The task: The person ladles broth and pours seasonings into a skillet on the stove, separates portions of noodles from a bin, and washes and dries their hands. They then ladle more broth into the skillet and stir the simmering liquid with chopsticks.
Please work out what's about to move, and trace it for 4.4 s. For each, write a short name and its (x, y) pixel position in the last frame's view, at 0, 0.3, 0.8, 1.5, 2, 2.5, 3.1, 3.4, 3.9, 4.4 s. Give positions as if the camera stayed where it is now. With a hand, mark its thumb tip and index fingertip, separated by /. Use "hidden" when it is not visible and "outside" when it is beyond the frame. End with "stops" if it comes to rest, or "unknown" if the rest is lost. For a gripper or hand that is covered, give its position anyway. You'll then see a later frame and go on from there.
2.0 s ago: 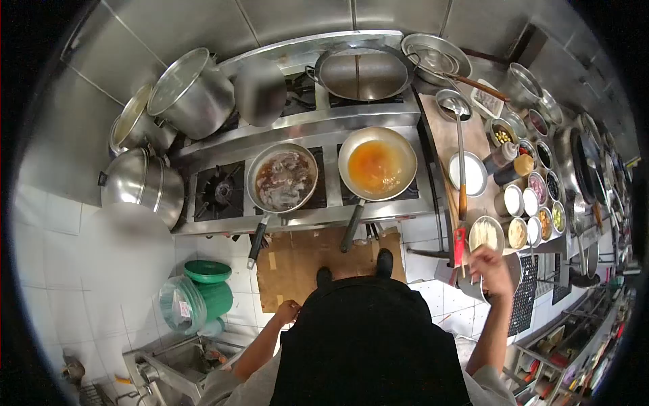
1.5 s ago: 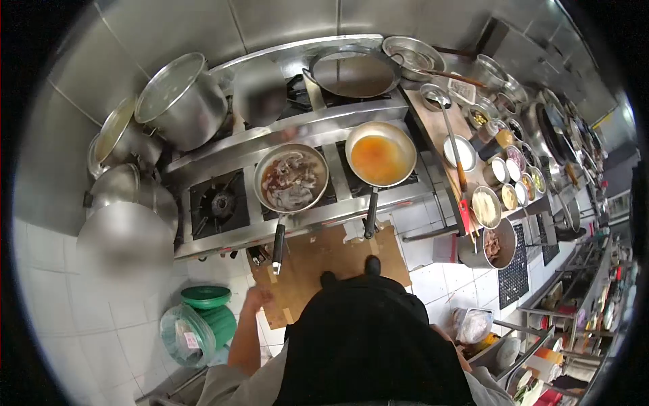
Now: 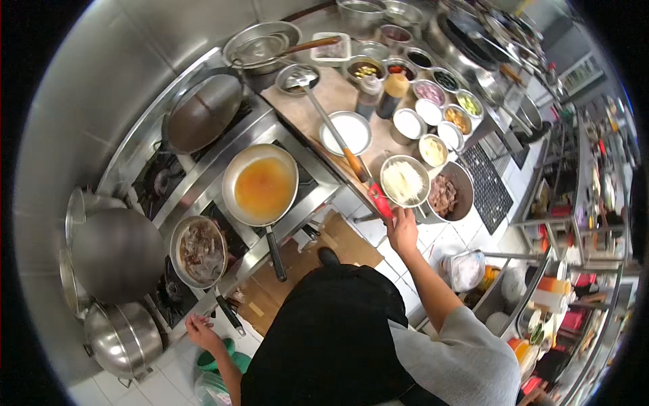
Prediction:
left hand: (192, 316)/(195, 313) (242, 274)/(243, 271) (277, 288)/(277, 285) (316, 331)/(320, 331) (352, 340)/(347, 340) (367, 353)/(358, 355) (425, 373)/(434, 368) outside outside outside
right hand: (390, 218)/(396, 211) (422, 199)/(421, 204) (408, 181)/(410, 184) (357, 358)/(364, 357) (362, 398)/(366, 399) (380, 378)/(381, 377) outside outside outside outside

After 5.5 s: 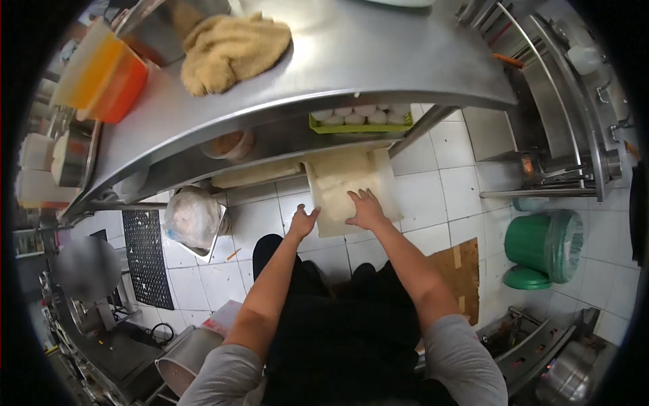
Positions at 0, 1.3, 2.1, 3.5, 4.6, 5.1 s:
left hand: (316, 208)/(303, 206) (316, 197)/(314, 197) stops
right hand: (349, 223)/(351, 192) (363, 204)/(354, 191) (365, 198)/(362, 187) (343, 203)/(345, 186) (387, 204)/(356, 177) (374, 201)/(361, 186)

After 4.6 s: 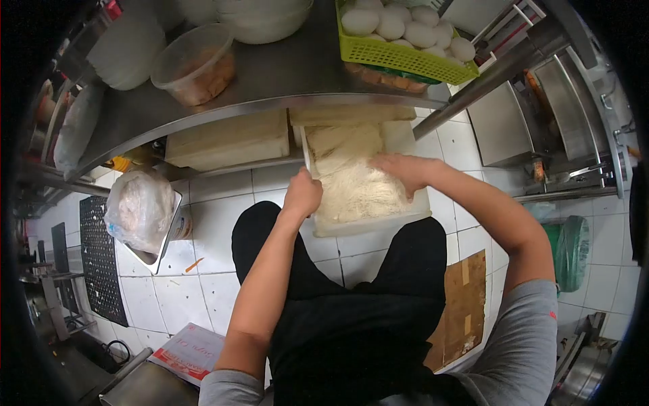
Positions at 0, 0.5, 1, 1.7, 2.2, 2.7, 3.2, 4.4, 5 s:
bunch of thin white noodles: hidden hidden hidden (367, 187) (400, 170) (374, 173) (381, 168) hidden hidden
left hand: (314, 181)/(308, 179) (312, 181)/(308, 179) (314, 182)/(309, 181) (314, 181)/(309, 178) (317, 180)/(313, 178) (315, 181)/(309, 176) (371, 178)/(368, 162) (311, 161)/(303, 151) (315, 175)/(308, 171)
right hand: (411, 200)/(371, 161) (393, 196)/(374, 175) (368, 188)/(350, 168) (382, 197)/(377, 180) (407, 183)/(403, 172) (380, 184)/(379, 167) (384, 183)/(378, 164) (572, 239)/(573, 236) (345, 208)/(328, 194)

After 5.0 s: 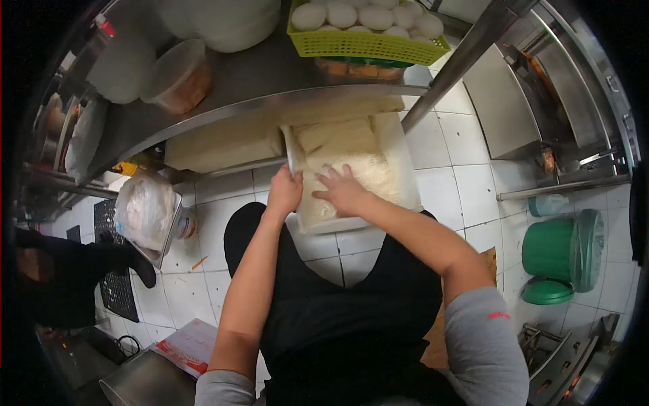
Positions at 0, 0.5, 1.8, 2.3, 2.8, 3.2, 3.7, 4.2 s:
bunch of thin white noodles: hidden hidden hidden hidden hidden hidden (334, 188) (355, 165)
right hand: (334, 205)/(316, 190) (358, 193)/(328, 173) (345, 194)/(345, 172) (338, 168)/(336, 157) (337, 205)/(329, 168) (345, 182)/(339, 157) (341, 198)/(330, 179) (353, 172)/(353, 153)

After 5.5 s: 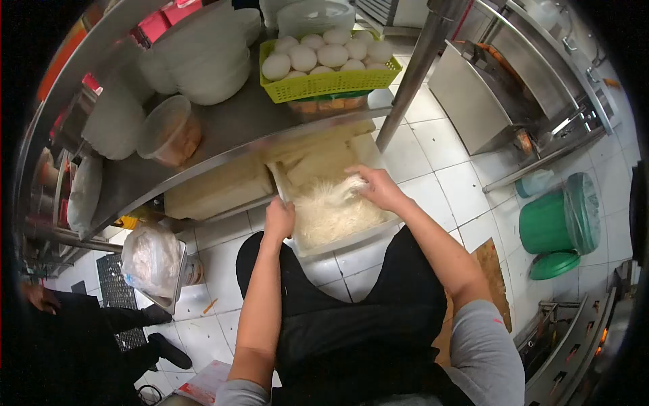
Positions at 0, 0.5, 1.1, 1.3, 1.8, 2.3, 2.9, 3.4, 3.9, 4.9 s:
bunch of thin white noodles: (351, 185) (349, 198) (343, 200) (342, 203) (350, 185) (339, 193) (355, 186) (471, 188) hidden hidden
right hand: (357, 186)/(351, 173) (349, 204)/(348, 194) (351, 200)/(348, 200) (351, 199)/(346, 199) (350, 190)/(349, 175) (351, 191)/(347, 185) (364, 186)/(364, 178) (485, 193)/(478, 187) (563, 194)/(560, 192) (336, 191)/(343, 181)

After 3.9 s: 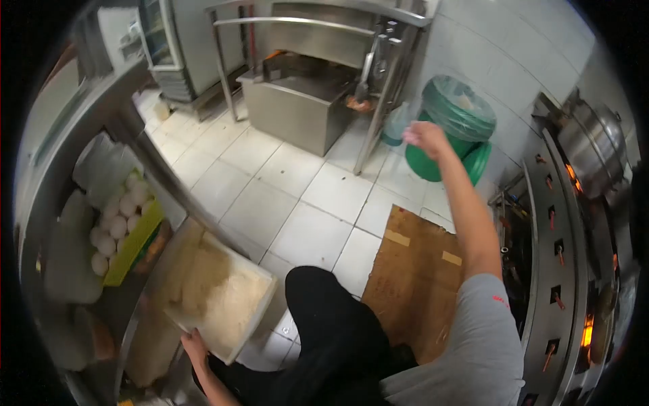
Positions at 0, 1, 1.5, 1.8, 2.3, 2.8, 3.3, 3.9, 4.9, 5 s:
bunch of thin white noodles: hidden hidden hidden (223, 299) (226, 288) (219, 291) (235, 289) (228, 289) (216, 286) (208, 282)
right hand: (413, 124)/(409, 125) (216, 299)/(218, 285) (245, 301)/(223, 291) (235, 300)/(227, 285) (236, 292)/(214, 280) (225, 295)/(214, 287) (242, 283)/(237, 283) (231, 293)/(222, 288) (218, 289)/(215, 285) (209, 282)/(203, 277)

